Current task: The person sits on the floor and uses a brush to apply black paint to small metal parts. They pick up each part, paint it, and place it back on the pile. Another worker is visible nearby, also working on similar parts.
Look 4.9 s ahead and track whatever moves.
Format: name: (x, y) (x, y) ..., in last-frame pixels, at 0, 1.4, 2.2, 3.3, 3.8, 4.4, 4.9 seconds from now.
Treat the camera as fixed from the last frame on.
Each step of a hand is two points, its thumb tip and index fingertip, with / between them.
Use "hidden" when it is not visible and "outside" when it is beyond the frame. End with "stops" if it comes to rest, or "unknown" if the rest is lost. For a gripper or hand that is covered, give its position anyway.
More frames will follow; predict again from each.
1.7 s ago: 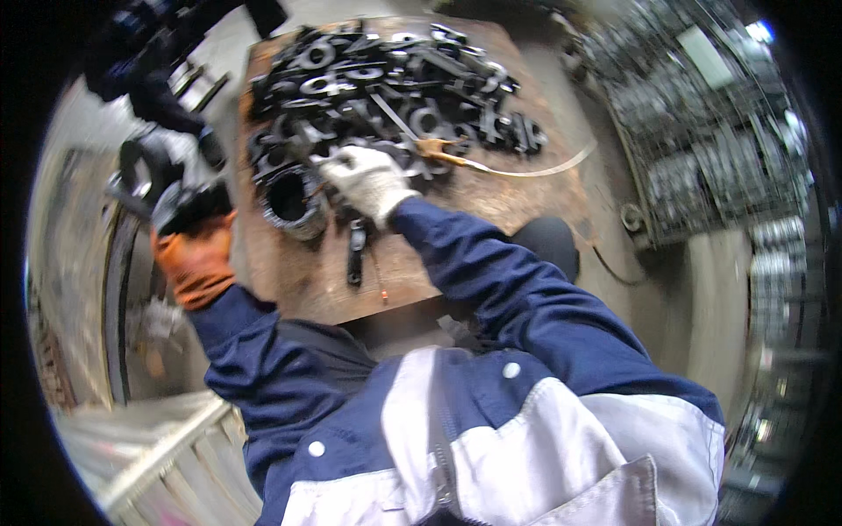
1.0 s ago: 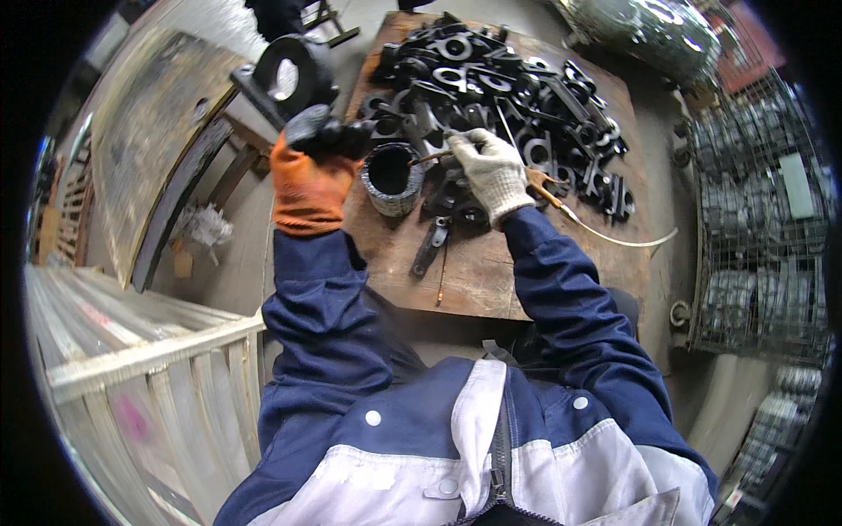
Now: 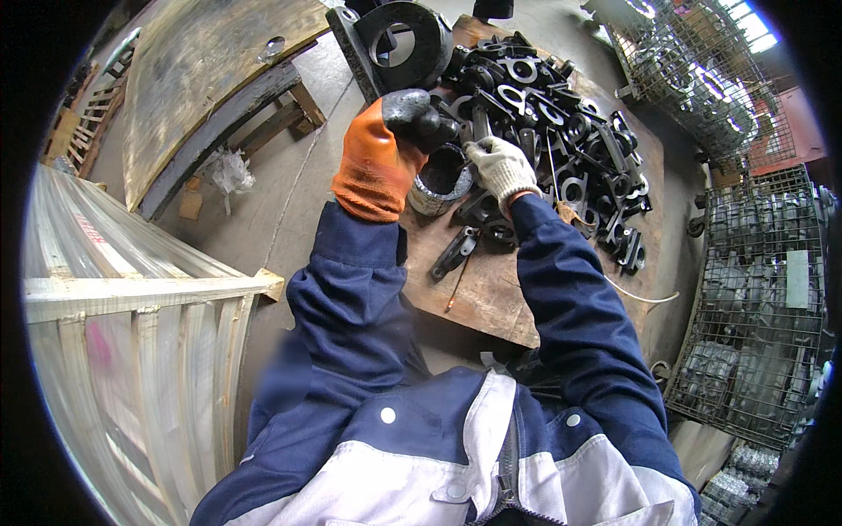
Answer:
left hand: (422, 119)/(421, 98) (421, 119)/(417, 100) (424, 122)/(422, 103) (419, 114)/(432, 105) (417, 114)/(430, 106) (408, 112)/(422, 104) (427, 132)/(435, 112)
right hand: (470, 147)/(477, 151) (457, 154)/(467, 156) (447, 159)/(454, 164) (452, 157)/(457, 158) (444, 162)/(451, 163) (447, 156)/(450, 162) (448, 174)/(455, 171)

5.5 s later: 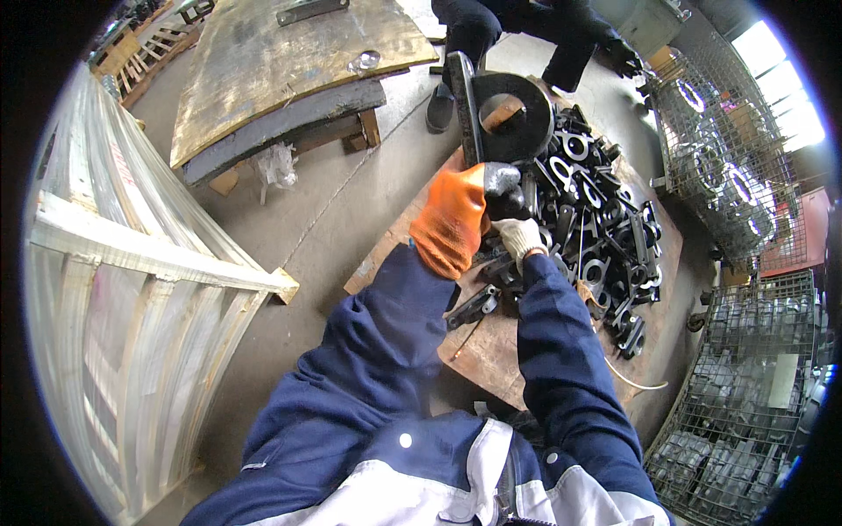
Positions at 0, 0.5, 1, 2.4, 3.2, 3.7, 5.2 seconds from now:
left hand: (498, 199)/(510, 183) (498, 199)/(515, 180) (492, 180)/(504, 178) (486, 178)/(503, 179) (483, 182)/(496, 177) (485, 177)/(496, 176) (489, 189)/(500, 175)

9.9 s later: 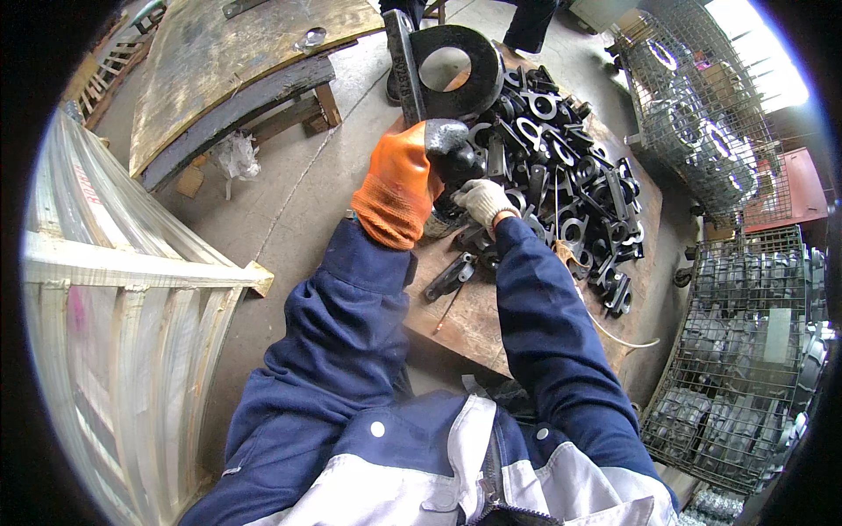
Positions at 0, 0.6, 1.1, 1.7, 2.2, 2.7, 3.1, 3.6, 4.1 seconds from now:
small thin paintbrush: (454, 203) hidden hidden hidden (456, 184) (455, 197) (456, 192) (458, 187) (453, 179)
left hand: (451, 158)/(451, 130) (444, 157)/(457, 139) (443, 151)/(454, 139) (444, 146)/(452, 140) (439, 140)/(450, 127) (442, 146)/(453, 129) (439, 158)/(453, 135) (440, 154)/(449, 133) (427, 137)/(443, 127)
right hand: (454, 192)/(459, 192) (462, 187)/(470, 187) (473, 184)/(482, 182) (464, 183)/(469, 183) (462, 177)/(465, 177) (458, 191)/(461, 190) (464, 192)/(467, 190) (459, 189)/(462, 188) (457, 180)/(457, 176)

